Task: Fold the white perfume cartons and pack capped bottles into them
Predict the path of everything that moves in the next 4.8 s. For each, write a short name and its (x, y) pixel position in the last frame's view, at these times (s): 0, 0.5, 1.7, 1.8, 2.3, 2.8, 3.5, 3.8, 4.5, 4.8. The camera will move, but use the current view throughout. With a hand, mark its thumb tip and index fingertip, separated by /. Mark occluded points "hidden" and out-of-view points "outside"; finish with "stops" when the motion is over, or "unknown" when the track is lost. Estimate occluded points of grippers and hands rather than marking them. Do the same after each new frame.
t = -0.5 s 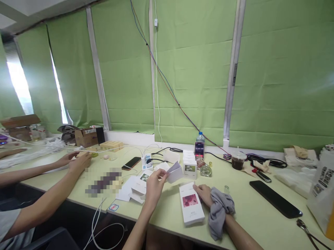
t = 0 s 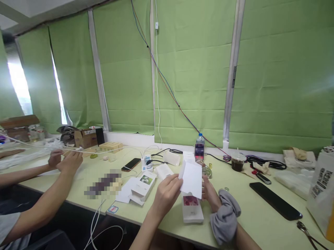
plain white cardboard insert sleeve: (191, 179) (210, 194) (208, 202) (208, 202) (207, 198) (207, 199) (200, 188) (214, 199) (218, 209) (214, 204)
left hand: (180, 185)/(185, 183) (193, 194)/(196, 177) (199, 190)/(203, 183) (199, 191)/(203, 184) (197, 193)/(199, 195) (197, 194)/(202, 191) (191, 184)/(195, 185) (199, 197)/(202, 194) (195, 209)/(203, 204) (194, 214)/(204, 206)
right hand: (201, 174)/(196, 177) (216, 184)/(214, 176) (214, 192)/(209, 181) (215, 191)/(210, 181) (215, 194)/(211, 183) (215, 200)/(210, 187) (219, 194)/(215, 178) (220, 193)/(215, 183) (221, 210)/(217, 202) (220, 212)/(214, 203)

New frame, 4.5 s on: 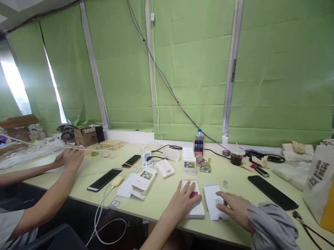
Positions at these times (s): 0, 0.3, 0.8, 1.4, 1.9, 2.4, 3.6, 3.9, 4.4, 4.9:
white perfume carton with pink flower picture: (194, 199) (192, 202) (200, 202) (197, 213) (194, 196) (199, 208) (204, 179) (203, 179) (199, 193) (209, 194)
plain white cardboard insert sleeve: (214, 201) (211, 198) (204, 184) stops
left hand: (193, 202)/(201, 197) (192, 207)/(202, 200) (192, 221)/(207, 195) (201, 237)/(199, 206) (208, 218)/(190, 178) (211, 217)/(193, 188) (180, 174)/(188, 172) (196, 187)/(188, 171) (206, 206)/(183, 177) (204, 206)/(206, 184)
right hand: (218, 203)/(215, 195) (217, 205)/(212, 196) (217, 211)/(208, 199) (216, 208)/(206, 200) (215, 203)/(207, 182) (210, 210)/(204, 187) (220, 185)/(218, 190) (220, 183)/(215, 180) (207, 192)/(201, 189) (217, 191)/(211, 183)

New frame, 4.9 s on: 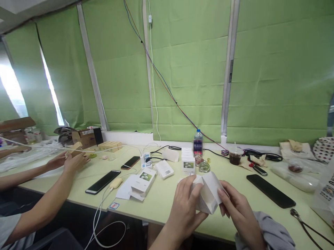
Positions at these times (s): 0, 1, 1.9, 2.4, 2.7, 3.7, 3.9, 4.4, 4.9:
white perfume carton with pink flower picture: (207, 194) (211, 200) (210, 201) (210, 201) (209, 197) (206, 191) stops
left hand: (203, 206)/(204, 184) (208, 218)/(206, 187) (210, 222)/(207, 189) (211, 225)/(207, 188) (210, 226)/(199, 176) (203, 210)/(201, 177) (201, 210)/(202, 179) (204, 209)/(198, 179) (202, 202)/(206, 188)
right hand: (216, 190)/(210, 183) (208, 199)/(204, 188) (208, 199)/(206, 186) (208, 196)/(203, 190) (213, 189)/(208, 185) (213, 201)/(204, 181) (220, 191)/(207, 175) (217, 190)/(207, 174) (216, 191)/(206, 174)

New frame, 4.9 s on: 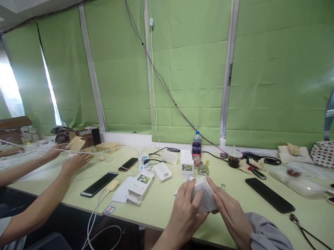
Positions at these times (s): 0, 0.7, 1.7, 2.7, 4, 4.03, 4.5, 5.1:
white perfume carton with pink flower picture: (205, 197) (208, 198) (209, 198) (211, 203) (209, 201) stops
left hand: (201, 207)/(205, 192) (204, 218)/(202, 182) (197, 204)/(207, 191) (201, 208)/(212, 204) (195, 213)/(208, 188) (195, 213)/(207, 188) (198, 215)/(207, 185) (199, 214)/(205, 184)
right hand: (215, 196)/(206, 178) (215, 194)/(209, 179) (214, 195)/(211, 194) (215, 194)/(215, 195) (213, 196)/(211, 188) (212, 198)/(210, 187) (210, 204)/(208, 189) (211, 202)/(208, 193)

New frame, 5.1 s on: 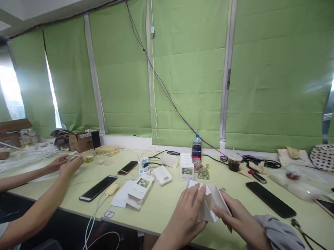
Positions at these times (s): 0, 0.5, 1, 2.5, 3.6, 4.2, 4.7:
left hand: (200, 218)/(205, 187) (201, 218)/(204, 188) (205, 224)/(199, 180) (204, 225)/(204, 186) (205, 225)/(205, 189) (205, 223)/(204, 186) (207, 226)/(203, 185)
right hand: (211, 205)/(208, 196) (213, 201)/(209, 190) (220, 192)/(215, 183) (215, 199)/(209, 190) (213, 202)/(207, 191) (215, 198)/(209, 189) (216, 197)/(211, 188)

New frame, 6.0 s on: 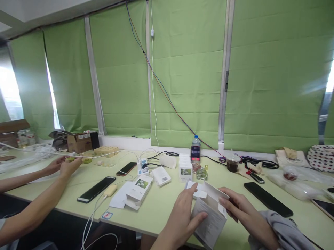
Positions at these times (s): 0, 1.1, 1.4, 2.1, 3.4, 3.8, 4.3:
white perfume carton with pink flower picture: (210, 216) (208, 207) (208, 208) (206, 206) (203, 207) stops
left hand: (205, 214)/(198, 186) (200, 209)/(205, 193) (200, 206)/(204, 187) (199, 205)/(203, 186) (197, 203)/(198, 194) (198, 205)/(197, 192) (199, 207)/(196, 190)
right hand: (218, 197)/(214, 199) (216, 195)/(212, 197) (216, 196)/(217, 205) (214, 197)/(215, 204) (212, 197)/(207, 195) (212, 196)/(201, 187) (211, 198)/(200, 191)

